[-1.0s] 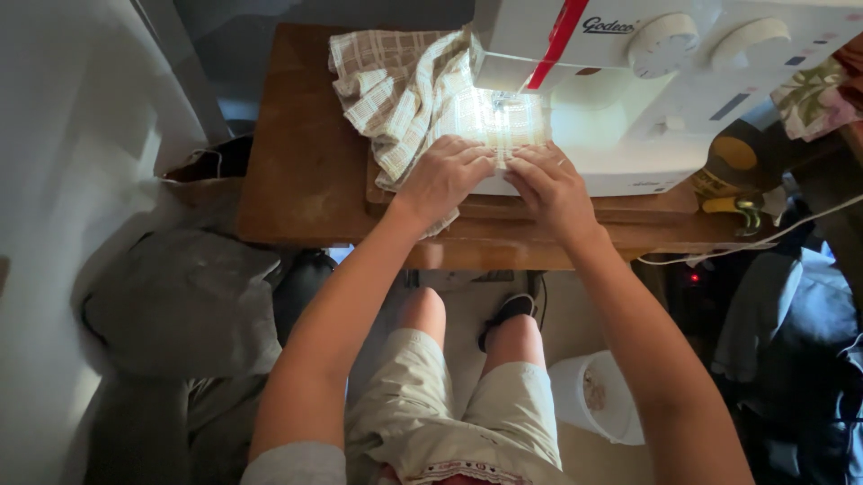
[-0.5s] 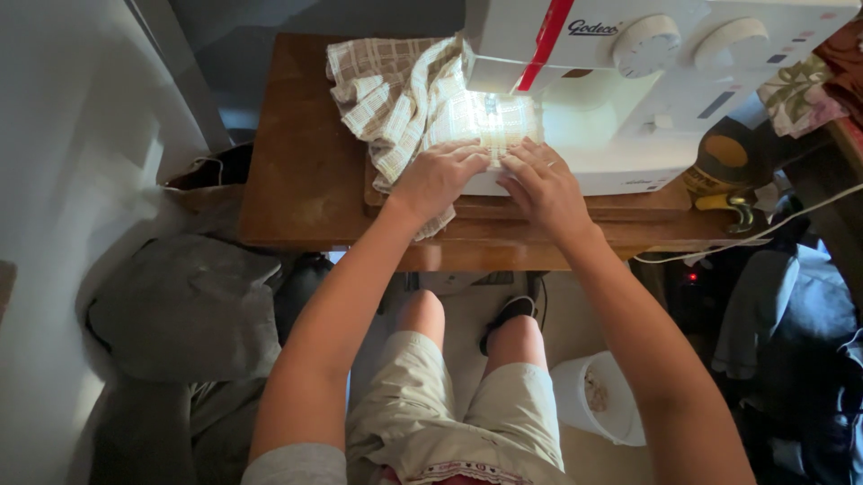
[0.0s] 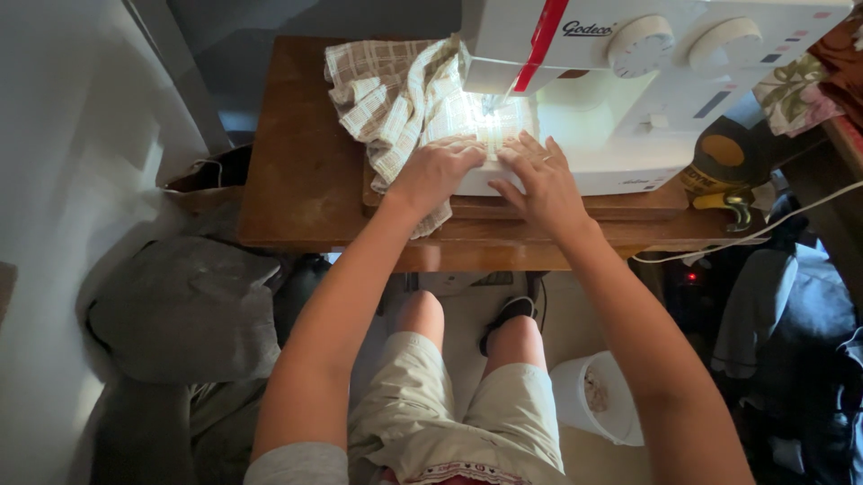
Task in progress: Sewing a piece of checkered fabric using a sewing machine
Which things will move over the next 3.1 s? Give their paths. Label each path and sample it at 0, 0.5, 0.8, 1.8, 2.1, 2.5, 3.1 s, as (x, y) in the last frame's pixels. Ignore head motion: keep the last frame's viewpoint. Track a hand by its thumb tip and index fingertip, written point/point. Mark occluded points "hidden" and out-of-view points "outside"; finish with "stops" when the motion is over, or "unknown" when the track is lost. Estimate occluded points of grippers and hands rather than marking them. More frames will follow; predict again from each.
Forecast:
left hand: (477, 157)/(481, 162) (470, 151)/(478, 155) (467, 149)/(477, 153) (463, 140)/(479, 139) (460, 139)/(478, 137) (463, 140)/(474, 134) (461, 134)/(465, 136)
right hand: (492, 180)/(499, 152) (489, 184)/(498, 146) (483, 186)/(497, 145) (480, 182)/(504, 135) (479, 181)/(504, 129) (487, 181)/(515, 136) (501, 212)/(517, 172)

